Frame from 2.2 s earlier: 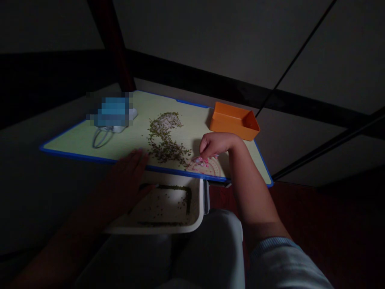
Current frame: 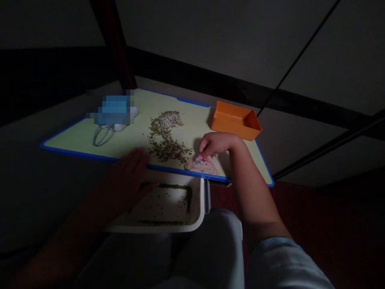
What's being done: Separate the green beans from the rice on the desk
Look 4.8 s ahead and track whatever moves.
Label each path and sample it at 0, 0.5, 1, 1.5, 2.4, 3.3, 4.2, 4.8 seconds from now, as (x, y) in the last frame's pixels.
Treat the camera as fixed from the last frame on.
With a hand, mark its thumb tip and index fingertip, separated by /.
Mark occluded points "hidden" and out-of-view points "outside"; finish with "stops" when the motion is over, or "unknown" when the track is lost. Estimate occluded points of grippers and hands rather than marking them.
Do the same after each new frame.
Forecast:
clear pink plastic protractor: (203, 164) (202, 165) (203, 163) (203, 163) (202, 165) (200, 165) (198, 166) (216, 154)
right hand: (200, 161)/(205, 162) (199, 161)/(206, 161) (200, 159)/(207, 159) (199, 158)/(207, 159) (198, 161)/(206, 162) (196, 161)/(204, 162) (193, 162)/(203, 162) (214, 150)/(218, 151)

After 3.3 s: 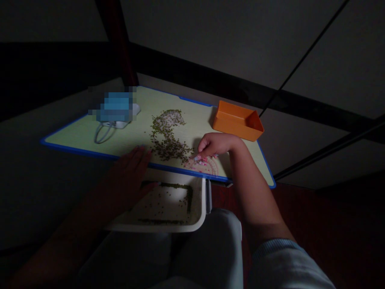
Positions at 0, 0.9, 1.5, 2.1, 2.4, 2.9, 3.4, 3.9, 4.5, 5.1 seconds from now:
clear pink plastic protractor: (202, 165) (199, 166) (218, 154) (210, 159) (216, 161) (215, 165) (217, 167) (213, 168) (213, 181) (237, 165)
right hand: (198, 160)/(206, 162) (195, 162)/(205, 162) (216, 150)/(220, 151) (205, 155)/(212, 156) (212, 157)/(218, 157) (211, 161)/(216, 161) (213, 163)/(219, 164) (212, 159)/(221, 169) (219, 165)/(221, 179) (241, 151)/(236, 161)

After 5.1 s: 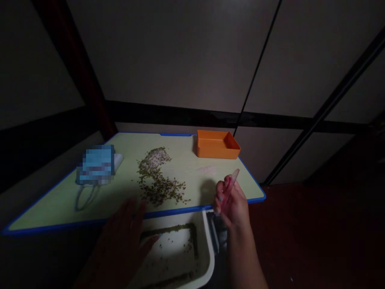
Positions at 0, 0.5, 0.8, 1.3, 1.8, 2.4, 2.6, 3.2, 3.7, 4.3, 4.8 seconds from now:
clear pink plastic protractor: (229, 190) (216, 192) (208, 209) (192, 208) (193, 211) (194, 211) (194, 209) (198, 201) (190, 209) (197, 204) (196, 207)
left hand: (153, 235)/(143, 204) (146, 234)/(138, 203) (145, 232)/(138, 202) (145, 233)/(138, 203) (146, 233)/(140, 202) (141, 234)/(139, 202) (143, 233)/(138, 202) (145, 233)/(140, 203) (149, 235)/(141, 203) stops
right hand: (228, 177)/(227, 186) (225, 194)/(224, 197) (204, 209)/(205, 215) (192, 216)/(191, 213) (190, 226)/(189, 216) (195, 225)/(190, 216) (196, 224)/(192, 214) (205, 212)/(197, 202) (195, 219)/(187, 208) (203, 217)/(197, 207) (204, 219)/(196, 209)

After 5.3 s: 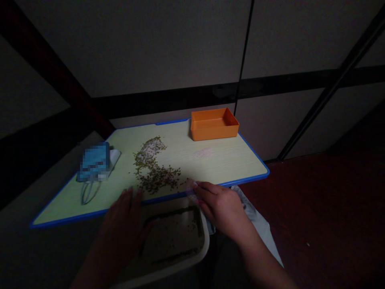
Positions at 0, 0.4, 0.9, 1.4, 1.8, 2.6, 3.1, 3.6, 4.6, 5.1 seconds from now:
clear pink plastic protractor: (192, 189) (189, 194) (190, 191) (191, 193) (192, 187) (192, 186) (194, 183) (197, 179) (200, 133) (209, 125)
right hand: (200, 200)/(191, 186) (196, 207)/(189, 193) (198, 203)/(189, 188) (199, 204)/(190, 189) (200, 202)/(192, 184) (203, 199)/(192, 183) (205, 193)/(193, 180) (212, 187)/(194, 174) (203, 124)/(207, 132) (207, 124)/(202, 124)

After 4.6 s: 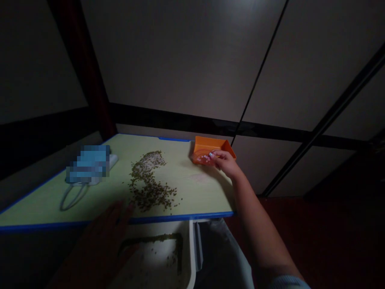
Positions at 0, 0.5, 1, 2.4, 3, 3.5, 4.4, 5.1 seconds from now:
clear pink plastic protractor: (204, 158) (212, 153) (215, 156) (203, 184) (203, 180) (209, 163) (202, 178) (201, 177)
right hand: (209, 152)/(210, 159) (211, 152)/(207, 151) (220, 149)/(216, 157) (198, 178)/(208, 181) (199, 171)/(206, 176) (208, 157)/(213, 165) (200, 175)/(204, 175) (198, 173)/(203, 175)

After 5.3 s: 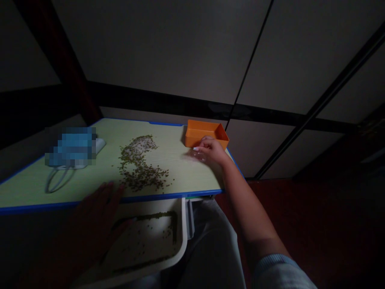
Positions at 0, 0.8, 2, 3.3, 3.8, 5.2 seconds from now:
clear pink plastic protractor: (197, 155) (207, 154) (203, 158) (199, 157) (206, 155) (200, 155)
right hand: (195, 148)/(201, 152) (206, 147)/(209, 153) (203, 148)/(204, 153) (200, 146)/(202, 154) (207, 145)/(208, 151) (201, 145)/(203, 153)

